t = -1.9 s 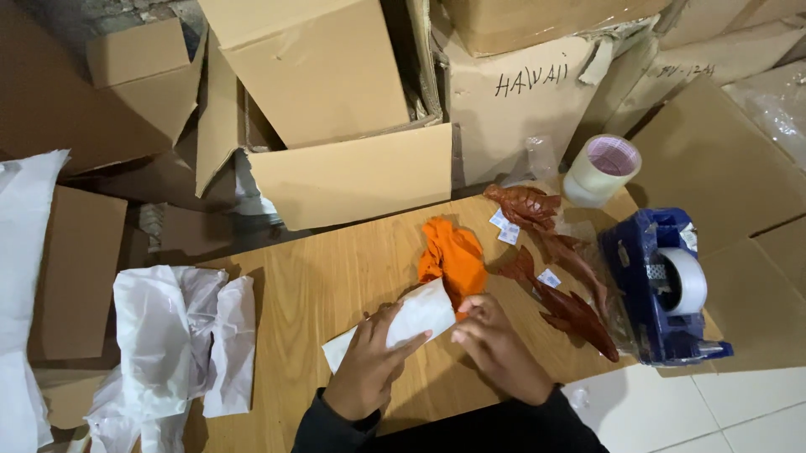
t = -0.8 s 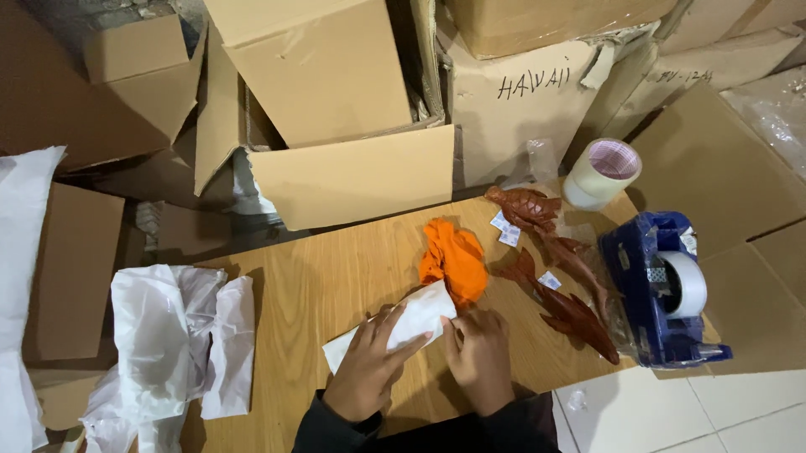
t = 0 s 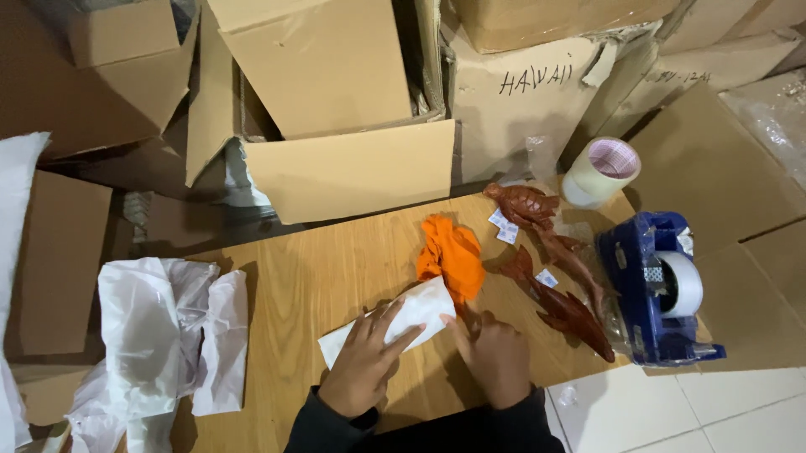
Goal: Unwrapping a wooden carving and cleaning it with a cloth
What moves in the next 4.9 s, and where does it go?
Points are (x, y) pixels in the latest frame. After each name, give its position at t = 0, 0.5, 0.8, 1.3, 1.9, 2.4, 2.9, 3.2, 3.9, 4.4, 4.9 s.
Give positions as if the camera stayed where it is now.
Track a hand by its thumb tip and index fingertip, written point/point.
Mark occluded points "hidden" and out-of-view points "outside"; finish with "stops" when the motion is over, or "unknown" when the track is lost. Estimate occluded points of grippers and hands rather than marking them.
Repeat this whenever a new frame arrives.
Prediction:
left hand: (379, 363)/(422, 321) (381, 360)/(421, 325) (378, 366)/(422, 325) (381, 359)/(422, 324) (385, 355)/(422, 326) (386, 357)/(423, 326) (383, 357)/(423, 326) (381, 358)/(423, 326) (382, 358)/(422, 325) (382, 360)/(422, 324) (385, 372)/(393, 332)
right hand: (445, 319)/(482, 336) (453, 330)/(458, 325) (452, 320)/(458, 331) (444, 329)/(468, 339) (464, 328)/(471, 322) (459, 329)/(461, 323) (457, 329)/(460, 322) (457, 327)/(458, 322) (436, 313)/(441, 296) (434, 314)/(440, 304) (441, 315)/(448, 293)

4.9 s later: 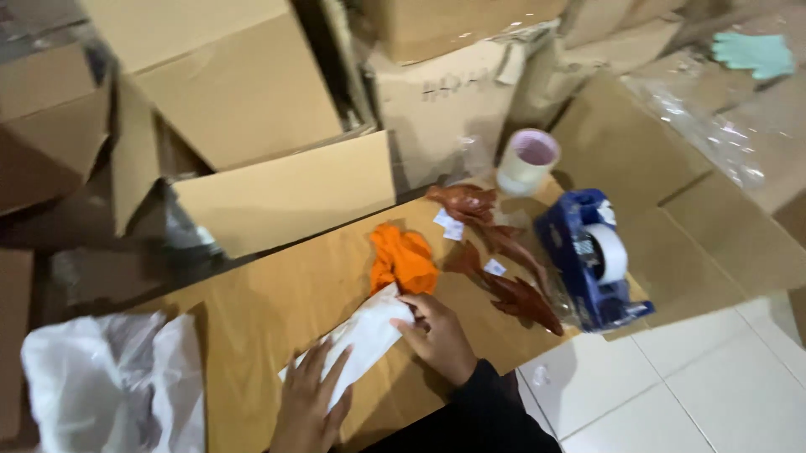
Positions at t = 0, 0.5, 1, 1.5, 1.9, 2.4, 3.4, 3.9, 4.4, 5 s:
white paper-wrapped bundle: (355, 345) (357, 335) stops
left hand: (347, 390)/(349, 349) (333, 388)/(335, 353) (348, 372)/(341, 350) (349, 370)/(342, 349) (346, 372)/(339, 349) (325, 378)/(335, 351) (328, 373)/(339, 348) (339, 376)/(338, 349) (343, 374)/(339, 351) (342, 382)/(338, 350)
right hand: (394, 322)/(400, 300) (629, 290)/(629, 291) (641, 294)/(638, 301) (643, 318)/(638, 327) (641, 317)/(624, 327) (643, 318)/(627, 322) (638, 315)/(628, 327) stops

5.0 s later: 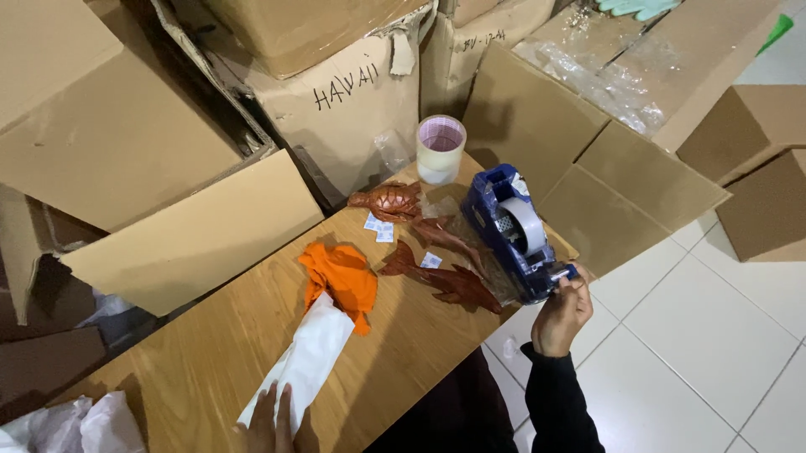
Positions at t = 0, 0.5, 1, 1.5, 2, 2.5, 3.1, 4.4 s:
white paper-wrapped bundle: (305, 361) (305, 361) (304, 359) (299, 368) (276, 382) (265, 387) (270, 377) (252, 382)
left hand: (296, 419)/(287, 387) (284, 419)/(287, 386) (287, 425)/(286, 385) (284, 421)/(277, 391) (263, 435)/(249, 425) (251, 437)/(244, 422) (245, 439)/(248, 425) outside
right hand: (566, 279)/(564, 291) (562, 282)/(561, 292) (561, 281)/(560, 295) (571, 303)/(569, 307) (361, 394)/(357, 392) (249, 437)/(255, 439) (259, 425)/(285, 422) (294, 390)/(294, 396)

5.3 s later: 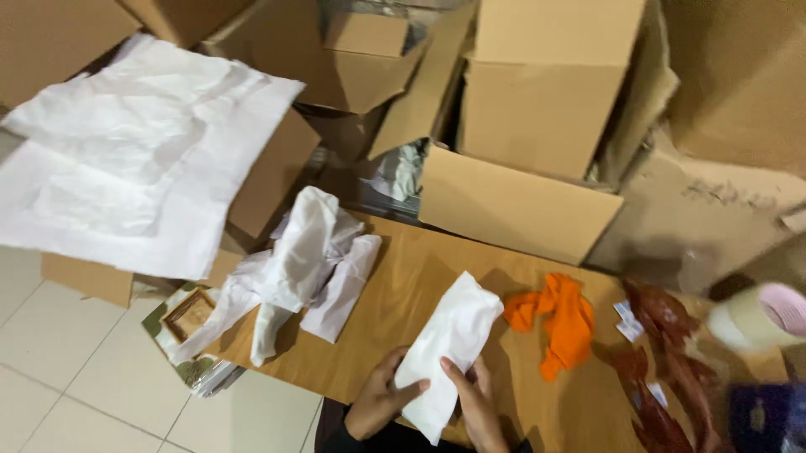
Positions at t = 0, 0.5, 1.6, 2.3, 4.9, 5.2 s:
white paper-wrapped bundle: (448, 351) (386, 310) (398, 260) (400, 250) (390, 260) (390, 260)
orange cloth: (560, 320) (560, 320) (560, 320) (560, 320) (580, 333) (553, 317)
wooden whale carving: (649, 413) (649, 413) (649, 413) (649, 413) (509, 299) (502, 295)
left hand: (428, 383)/(426, 353) (371, 330)/(371, 313) (402, 301)/(402, 268) (397, 308)/(401, 267) (510, 329)/(515, 314) (496, 315)/(508, 312)
right hand: (444, 362)/(448, 345) (452, 359)/(455, 338) (441, 364)/(443, 345) (573, 388)/(585, 377) (603, 330)/(585, 317) (583, 307)/(559, 286)

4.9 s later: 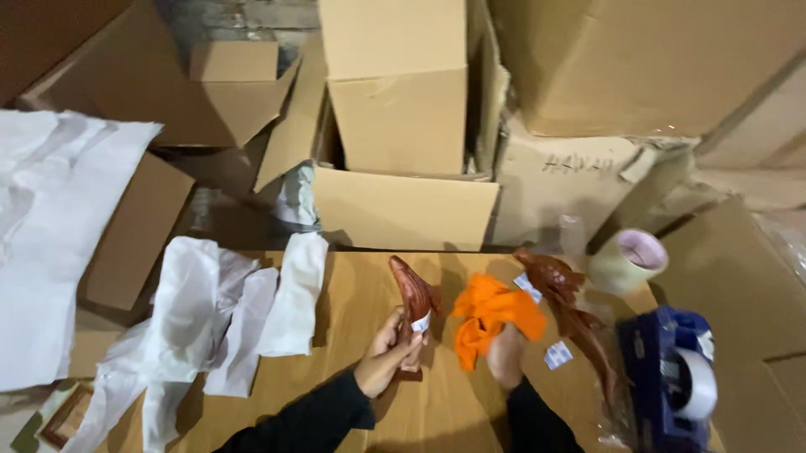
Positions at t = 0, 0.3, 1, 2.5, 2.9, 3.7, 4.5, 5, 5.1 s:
orange cloth: (495, 315) (460, 309) (439, 317) (453, 298) (441, 313) (417, 319) (458, 284) (450, 299) (448, 296)
wooden whale carving: (414, 306) (408, 303) (409, 372) (441, 338) (418, 324) (404, 351) (448, 342) (449, 347) (441, 342)
left hand: (421, 335)/(424, 318) (407, 324)/(419, 317) (435, 353)/(447, 321) (443, 362)/(449, 343) (426, 343)/(429, 313) (417, 339)/(412, 356) (430, 383)/(454, 358) (437, 387)/(449, 370) (436, 378)/(446, 362)
right hand: (512, 307)/(496, 299) (482, 294)/(459, 280) (439, 300)/(443, 286) (452, 299)/(445, 288) (430, 306)/(422, 273) (400, 337)/(392, 297) (467, 270)/(443, 267) (452, 283)/(451, 292) (445, 288)/(428, 291)

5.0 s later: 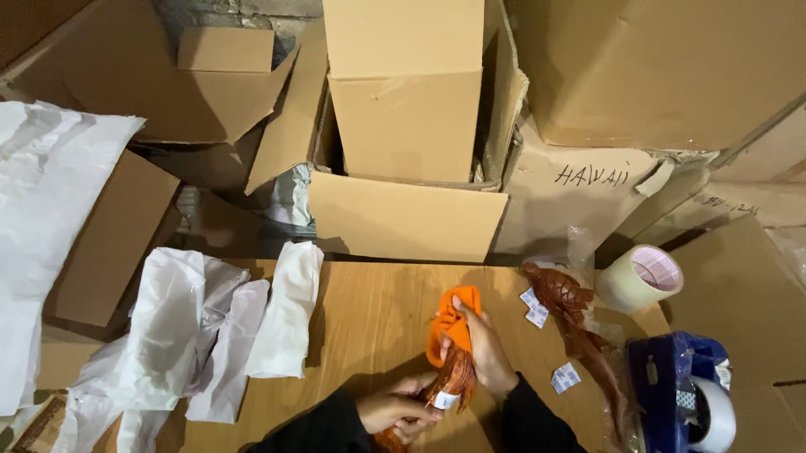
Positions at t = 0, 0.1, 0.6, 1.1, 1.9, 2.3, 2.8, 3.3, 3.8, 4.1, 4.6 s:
orange cloth: (453, 321) (452, 320) (476, 313) (458, 325) (465, 328) (444, 338) (433, 341) (451, 323) (447, 324) (446, 317) (446, 324)
wooden whale carving: (452, 376) (443, 371) (440, 354) (428, 361) (427, 360) (389, 410) (382, 410) (418, 379) (412, 385) (414, 356) (403, 380)
left hand: (438, 421)/(452, 400) (438, 411)/(448, 391) (420, 381)/(444, 357) (434, 374)/(428, 360) (435, 380)/(429, 345) (402, 340)/(405, 326) (376, 377)/(352, 355) (425, 364)/(424, 325) (423, 362)/(426, 327) (421, 361)/(424, 321) (420, 360)/(419, 343)
right hand: (456, 304)/(453, 313) (449, 311)/(430, 313) (488, 297)/(467, 297) (444, 324)/(439, 297) (463, 320)/(454, 312) (415, 389)/(390, 340) (400, 359)/(385, 332) (414, 338)/(400, 314) (409, 345)/(395, 319) (421, 331)/(411, 305) (412, 344)/(397, 319)

